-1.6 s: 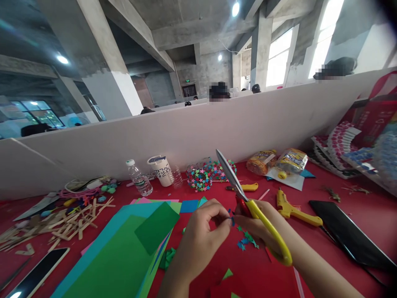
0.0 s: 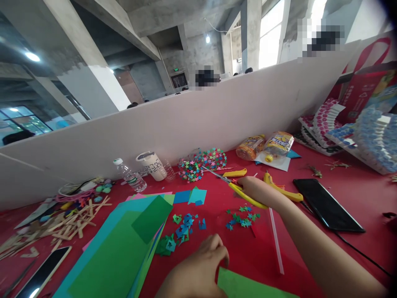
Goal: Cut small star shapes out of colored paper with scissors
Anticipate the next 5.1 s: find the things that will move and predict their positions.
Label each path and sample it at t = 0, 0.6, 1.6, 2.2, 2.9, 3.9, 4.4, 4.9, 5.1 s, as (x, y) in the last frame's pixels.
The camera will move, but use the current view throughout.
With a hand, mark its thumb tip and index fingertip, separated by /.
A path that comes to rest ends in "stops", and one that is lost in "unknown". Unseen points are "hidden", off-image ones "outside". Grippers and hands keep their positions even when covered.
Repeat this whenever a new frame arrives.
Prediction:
yellow-handled scissors: (234, 186) (235, 183) (213, 206) (210, 206) (212, 204) (218, 181) (228, 177) (241, 172) (241, 171)
light green paper sheet: (248, 287) hidden (157, 169) (169, 171) (175, 182) (174, 205) (186, 197) (199, 189) (200, 188)
notched light green paper offcut: hidden hidden hidden hidden hidden hidden (212, 214) (206, 215) (194, 192)
right hand: (236, 194)/(236, 190) (233, 189)/(235, 188) (201, 216)/(221, 220) (198, 216)/(218, 221) (202, 205)/(213, 222) (208, 198)/(220, 209) unknown

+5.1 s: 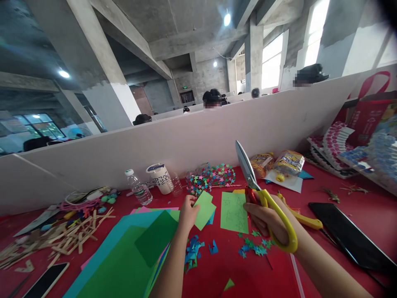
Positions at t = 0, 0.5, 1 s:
yellow-handled scissors: (261, 193) (250, 200) (234, 207)
light green paper sheet: (234, 212) (226, 218) (200, 217)
left hand: (203, 201)/(200, 197) (233, 217)/(232, 210) (211, 215)/(213, 217)
right hand: (244, 205)/(263, 224) (239, 214)/(251, 227) (213, 217)/(230, 232)

